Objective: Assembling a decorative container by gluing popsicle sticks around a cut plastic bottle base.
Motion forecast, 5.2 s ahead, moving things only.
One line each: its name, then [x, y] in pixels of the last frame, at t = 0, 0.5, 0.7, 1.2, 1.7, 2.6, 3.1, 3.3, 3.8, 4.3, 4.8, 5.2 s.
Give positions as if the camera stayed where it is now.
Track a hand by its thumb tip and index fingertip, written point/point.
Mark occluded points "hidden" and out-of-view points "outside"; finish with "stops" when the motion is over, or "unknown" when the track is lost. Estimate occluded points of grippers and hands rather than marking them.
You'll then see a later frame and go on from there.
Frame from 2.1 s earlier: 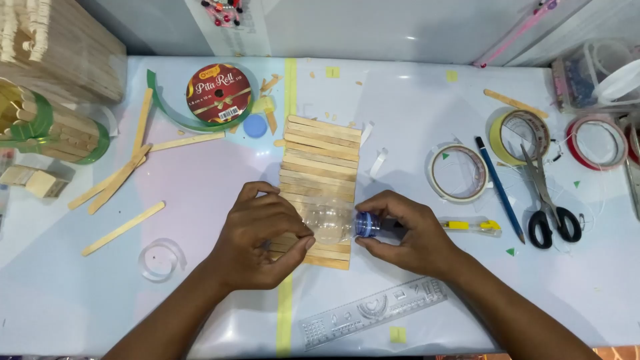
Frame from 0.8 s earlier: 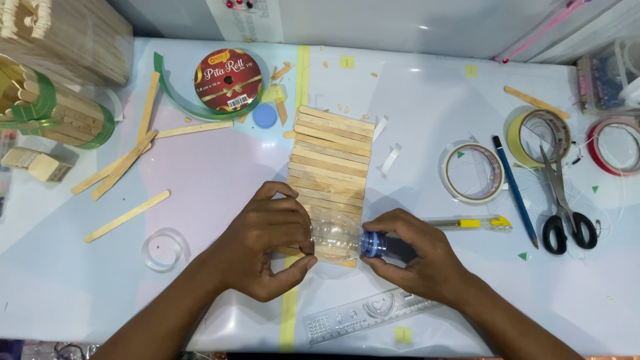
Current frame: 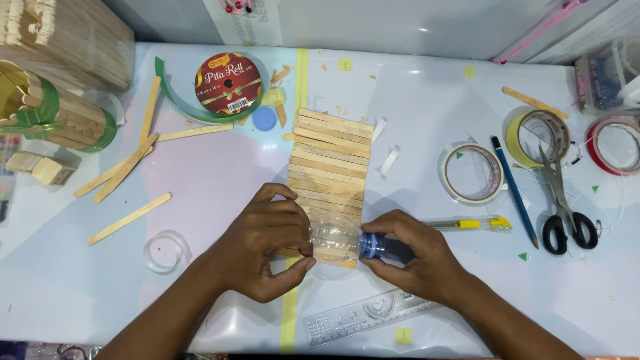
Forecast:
cut clear plastic bottle with blue neck: [340, 240] [338, 242] [337, 243] [336, 243] [332, 239] [326, 239] stops
left hand: [314, 259]/[306, 258] [310, 260]/[302, 259] [310, 261]/[300, 260] [309, 261]/[299, 260] [286, 255]/[295, 185] [298, 265]/[320, 189] [302, 260]/[323, 189] [302, 260]/[323, 187] [301, 261]/[323, 188] [302, 261]/[325, 190] [304, 274]/[332, 190] [300, 238]/[344, 232]
right hand: [362, 261]/[363, 230] [362, 263]/[364, 232] [361, 264]/[363, 233] [360, 263]/[363, 234] [362, 266]/[363, 235] [358, 264]/[359, 234] [358, 263]/[359, 233] [358, 262]/[359, 233] [359, 262]/[360, 233] [353, 270]/[349, 234] [352, 261]/[338, 233] [350, 259]/[342, 235]

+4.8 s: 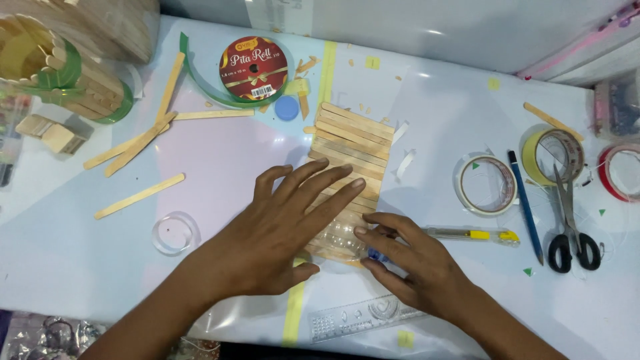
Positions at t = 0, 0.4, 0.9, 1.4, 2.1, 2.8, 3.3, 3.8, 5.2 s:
cut clear plastic bottle with blue neck: [345, 238] [342, 235] [348, 241] [353, 239] [347, 234] [346, 234] [348, 234] [355, 237] [359, 224]
left hand: [315, 270]/[358, 188] [316, 234]/[367, 232] [332, 242]/[374, 273] [340, 249]/[370, 275] [321, 264]/[324, 265] [331, 255]/[313, 272] [340, 250]/[316, 264] [347, 239]/[356, 218] [353, 240]/[356, 206]
right hand: [365, 261]/[357, 232] [365, 260]/[361, 235] [367, 258]/[363, 238] [366, 259]/[361, 226] [366, 258]/[362, 223] [366, 260]/[361, 223] [366, 260]/[362, 223] [366, 256]/[362, 215] [391, 243]/[379, 208]

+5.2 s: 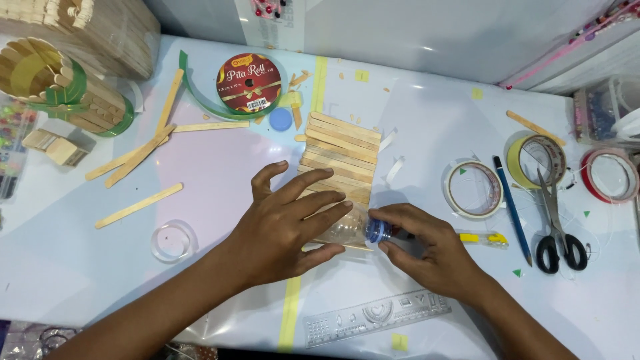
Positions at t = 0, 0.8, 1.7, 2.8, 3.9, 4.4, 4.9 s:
cut clear plastic bottle with blue neck: [350, 227] [353, 225] [341, 214] [302, 194] [319, 166] [314, 169] [319, 155]
sheet of joined popsicle sticks: [338, 176] [341, 174] [333, 174] [324, 162] [376, 147] [364, 170] [353, 183]
left hand: [344, 242]/[347, 209] [348, 241]/[348, 205] [287, 236]/[287, 236] [316, 201]/[311, 169] [314, 164]/[335, 132] [329, 158]/[340, 150] [335, 167]/[315, 147]
right hand: [382, 245]/[370, 212] [403, 196]/[395, 171] [347, 236]/[337, 195] [376, 171]/[374, 148] [440, 153]/[425, 140] [410, 176]/[401, 176] [412, 182]/[422, 172]

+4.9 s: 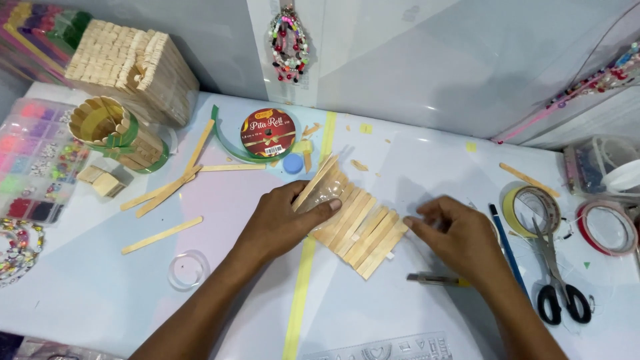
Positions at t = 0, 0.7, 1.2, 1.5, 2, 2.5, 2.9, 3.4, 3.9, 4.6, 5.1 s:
cut clear plastic bottle with blue neck: [325, 196] [321, 195] [356, 159] [372, 156] [374, 153] [369, 158] [358, 167] [350, 179] [346, 183] [335, 176] [345, 192]
sheet of joined popsicle sticks: [355, 222] [352, 226] [348, 207] [356, 214] [356, 213] [357, 213] [362, 214] [362, 218] [360, 216] [372, 200] [385, 212]
left hand: [338, 207]/[322, 189] [298, 163]/[316, 169] [347, 212]/[342, 217] [332, 205]/[334, 217] [341, 204]/[345, 214] [337, 204]/[343, 212] [343, 208]/[348, 212] [335, 208]/[340, 217] [334, 201]/[341, 212] [339, 205]/[330, 198] [332, 199]/[321, 176]
right hand: [410, 224]/[419, 215] [345, 191]/[339, 190] [384, 168]/[382, 168] [401, 161]/[396, 164] [412, 155]/[402, 158] [394, 165]/[388, 167] [376, 185]/[376, 181] [369, 195]/[369, 190] [366, 203]/[361, 199] [384, 200]/[369, 196] [405, 211]/[388, 213]

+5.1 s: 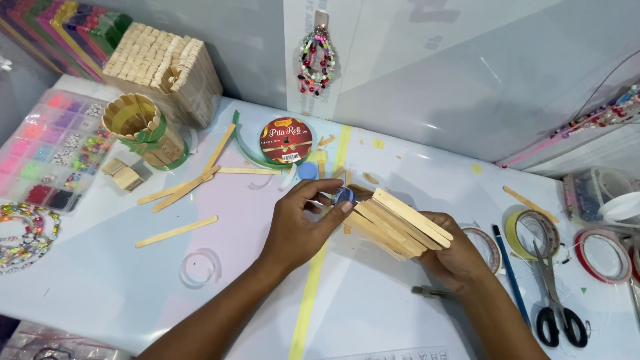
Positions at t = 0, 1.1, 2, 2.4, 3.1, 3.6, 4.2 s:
cut clear plastic bottle with blue neck: [358, 202] [375, 208] [382, 213] [365, 213] stops
left hand: [350, 207]/[339, 184] [351, 207]/[345, 194] [354, 212]/[353, 195] [360, 221]/[359, 194] [364, 228]/[366, 195] stops
right hand: [413, 225]/[396, 226] [416, 229]/[408, 218] [414, 246]/[412, 236] [418, 219]/[410, 212] [414, 218]/[409, 211] [412, 220]/[407, 211] [410, 223]/[409, 210]

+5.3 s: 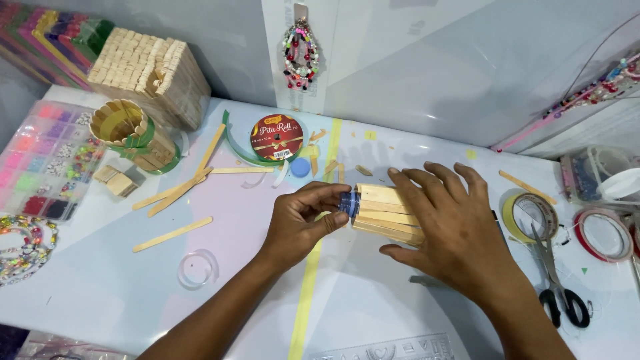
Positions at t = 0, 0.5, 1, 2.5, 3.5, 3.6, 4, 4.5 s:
cut clear plastic bottle with blue neck: [355, 204] [355, 206] [356, 205] [357, 206] [375, 206] [374, 206] [373, 204] [361, 199]
sheet of joined popsicle sticks: [390, 213] [389, 213] [390, 214] [392, 205] [395, 196] [395, 197] [392, 192] [395, 184]
right hand: [384, 252]/[395, 173] [388, 241]/[398, 178] [386, 245]/[398, 183] [395, 223]/[405, 215] [409, 237]/[408, 223] [409, 235]/[405, 219] [408, 223]/[406, 218] [426, 208]/[422, 216]

